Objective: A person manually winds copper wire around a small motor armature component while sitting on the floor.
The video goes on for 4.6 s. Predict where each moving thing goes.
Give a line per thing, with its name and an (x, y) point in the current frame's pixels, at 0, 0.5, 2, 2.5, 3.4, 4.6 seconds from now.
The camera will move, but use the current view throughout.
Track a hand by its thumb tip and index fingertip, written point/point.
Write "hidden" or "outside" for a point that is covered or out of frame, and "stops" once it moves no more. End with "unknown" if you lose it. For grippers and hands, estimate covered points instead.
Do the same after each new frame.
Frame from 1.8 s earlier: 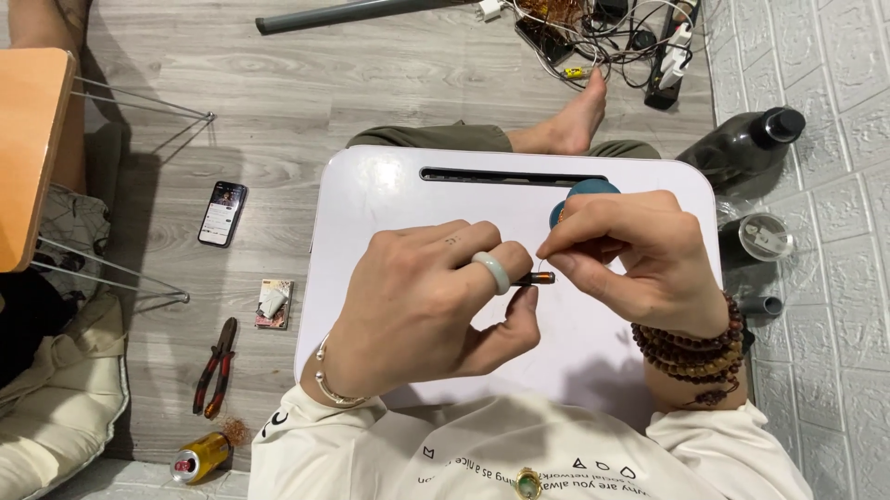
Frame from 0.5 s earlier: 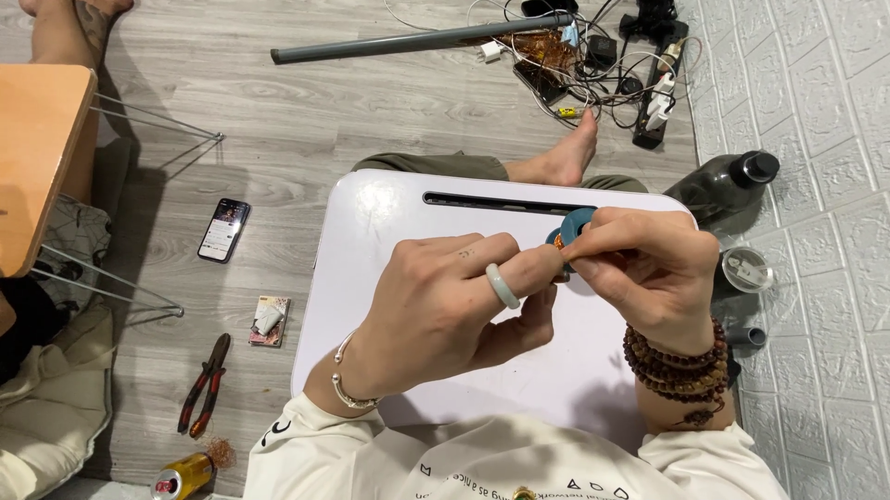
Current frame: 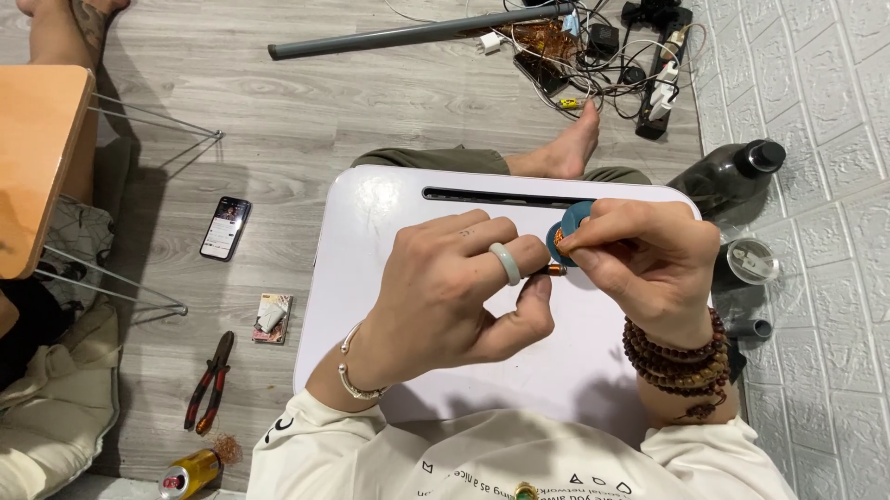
small dark armature rod with copper coil: (551, 271) (558, 272) (572, 291) (541, 267) (533, 285) (537, 263)
thin copper wire strand: (559, 260) (554, 263) hidden (565, 265) (560, 272) (551, 276)
left hand: (536, 279)/(532, 273) (543, 272)/(540, 269) (552, 288)/(579, 268) (547, 284)/(548, 254) (536, 301)/(543, 278) (537, 278)/(541, 258)
right hand: (581, 260)/(575, 251) (575, 272)/(567, 261) (581, 284)/(586, 268) (575, 278)/(586, 264) (577, 270)/(591, 261) (562, 291)/(571, 289)

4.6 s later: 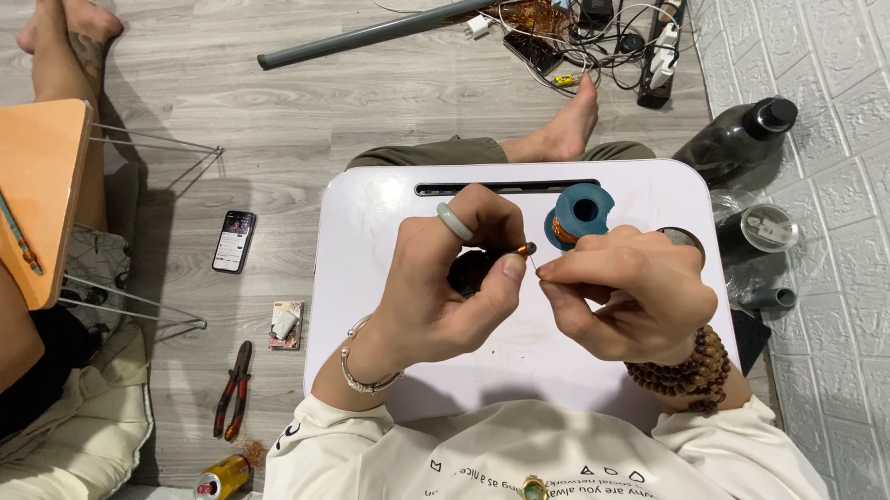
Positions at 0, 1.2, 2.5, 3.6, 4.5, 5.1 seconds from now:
small dark armature rod with copper coil: (512, 254) (518, 255) (532, 229) (528, 222) (533, 232) (535, 237)
thin copper wire strand: (534, 265) (534, 272) (545, 239) (543, 236) (545, 242) (550, 240)
left hand: (514, 269)/(515, 249) (513, 271)/(528, 273) (535, 245)/(568, 216) (537, 239)/(548, 234) (536, 249)/(549, 254) (533, 256)/(548, 262)
right hand: (548, 280)/(554, 278) (552, 282)/(554, 281) (561, 259)/(568, 248) (557, 248)/(567, 238) (558, 256)/(569, 243) (572, 250)/(577, 237)

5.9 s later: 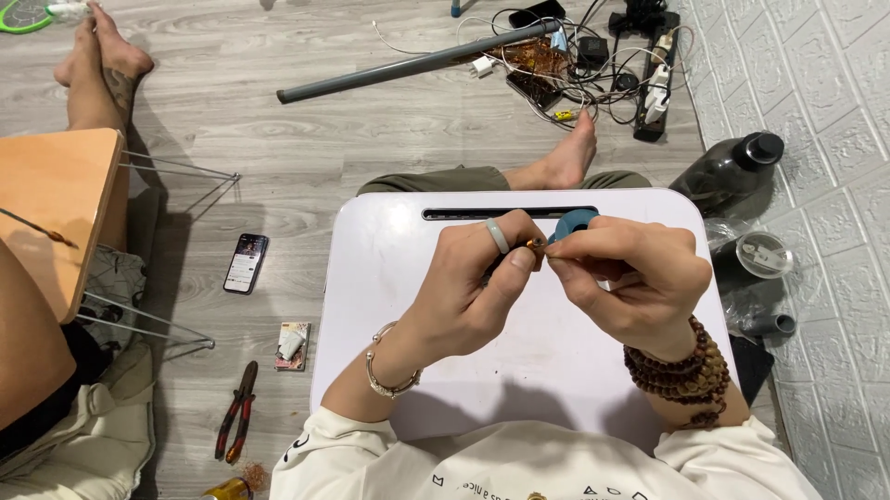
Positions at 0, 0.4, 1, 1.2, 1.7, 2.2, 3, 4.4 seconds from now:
small dark armature rod with copper coil: (531, 244) (532, 243) (521, 244) (522, 247) (523, 253) (525, 249) (535, 283) (559, 324)
thin copper wire strand: (542, 250) (541, 251) (530, 249) (533, 253) (532, 263) (532, 264) (549, 266) (560, 302)
left hand: (527, 257)/(537, 268) (524, 241)/(546, 262) (518, 244)/(536, 266) (517, 246)/(537, 270) (518, 249)/(532, 277) (521, 260)/(528, 248) (523, 291)/(537, 282) (544, 326)/(550, 314)
right hand: (559, 267)/(561, 255) (552, 255)/(548, 259) (544, 254)/(534, 256) (546, 258)/(537, 256) (547, 259)/(538, 269) (544, 275)/(545, 267) (566, 267)/(567, 259) (579, 290)/(578, 285)

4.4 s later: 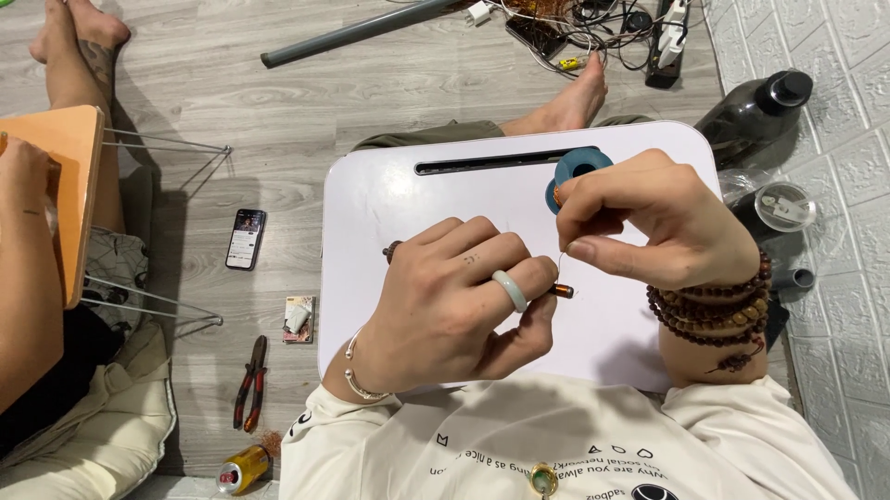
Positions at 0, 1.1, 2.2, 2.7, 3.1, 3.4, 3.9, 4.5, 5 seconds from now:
small dark armature rod with copper coil: (558, 290) (550, 252) (532, 232) (531, 230) (532, 231) (537, 242) (537, 239) (522, 207) (525, 209)
thin copper wire strand: (559, 267) (557, 247) (544, 232) (543, 231) (544, 232) (547, 229) (547, 230) (537, 211) (536, 215)
left hand: (541, 293)/(547, 280) (535, 257)/(537, 250) (522, 253)/(533, 247) (524, 246)/(531, 248) (525, 246)/(536, 249) (528, 257)/(534, 254) (524, 248)/(526, 248) (516, 219)/(519, 211) (514, 223)/(524, 217)
right hand: (579, 253)/(579, 248) (574, 261)/(570, 246) (560, 243)/(564, 232) (555, 244)/(558, 229) (557, 245)/(563, 230) (568, 233)/(571, 217) (559, 234)/(566, 222) (552, 225)/(556, 212) (551, 231)/(558, 219)

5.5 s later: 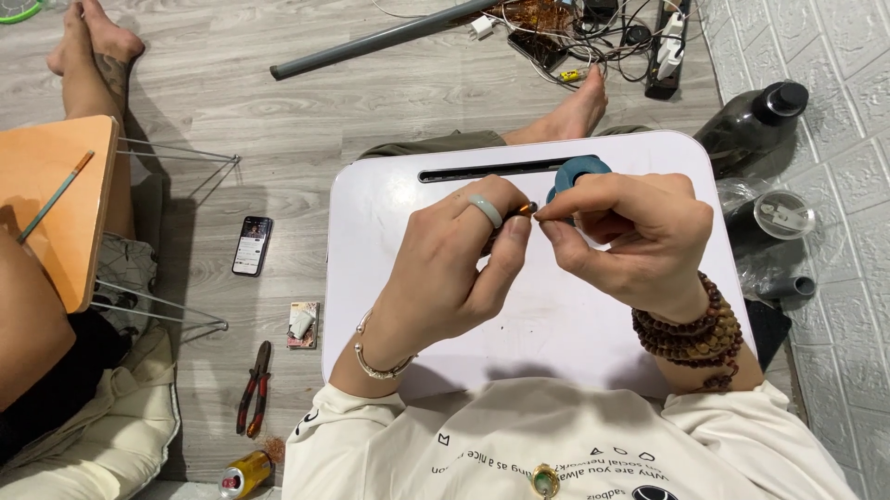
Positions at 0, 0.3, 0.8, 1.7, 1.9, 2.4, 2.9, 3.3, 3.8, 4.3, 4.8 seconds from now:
small dark armature rod with copper coil: (521, 211) (519, 213) (534, 212) (542, 255) (538, 258) (540, 267) (549, 261) (543, 243) (542, 229) (540, 232) (542, 222)
thin copper wire strand: (533, 217) (532, 219) (545, 220) (549, 239) (542, 242) (540, 251) (549, 252) (550, 235) (555, 223) (554, 227) (556, 217)
left hand: (521, 221)/(524, 223) (518, 227)/(521, 226) (528, 220)/(524, 200) (531, 251)/(528, 240) (527, 258)/(517, 254) (528, 268)/(519, 269) (529, 261)/(529, 256) (529, 252)/(530, 245) (534, 241)/(543, 232) (536, 247)/(548, 234) (533, 235)/(551, 231)
right hand: (548, 229)/(555, 217) (546, 231)/(550, 221) (563, 236)/(561, 223) (559, 232)/(565, 223) (556, 238)/(558, 228) (558, 250)/(556, 241) (571, 254)/(565, 244) (568, 243)/(568, 232) (572, 238)/(572, 224) (572, 233)/(571, 217) (572, 229)/(574, 216)

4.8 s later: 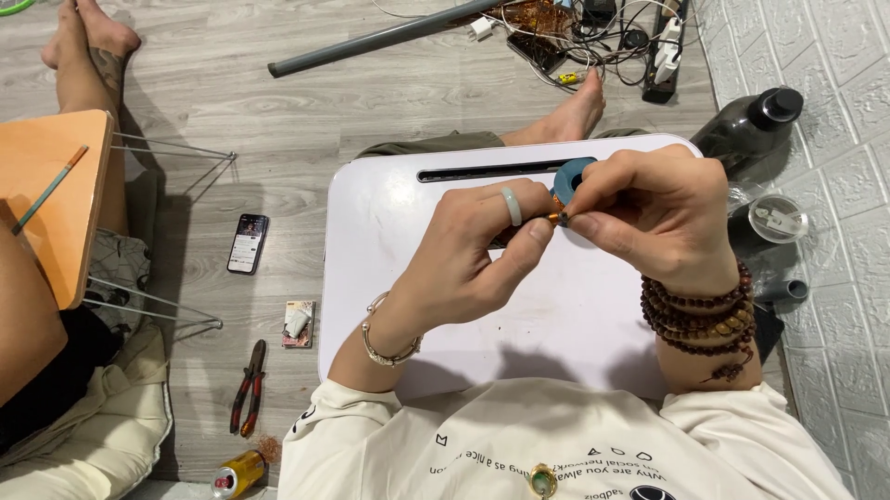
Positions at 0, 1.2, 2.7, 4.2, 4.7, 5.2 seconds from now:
left hand: (541, 231)/(558, 227) (551, 241)/(561, 230) (547, 244)/(559, 222) (544, 204)/(522, 198) (512, 162)/(506, 149) (384, 145)/(355, 108)

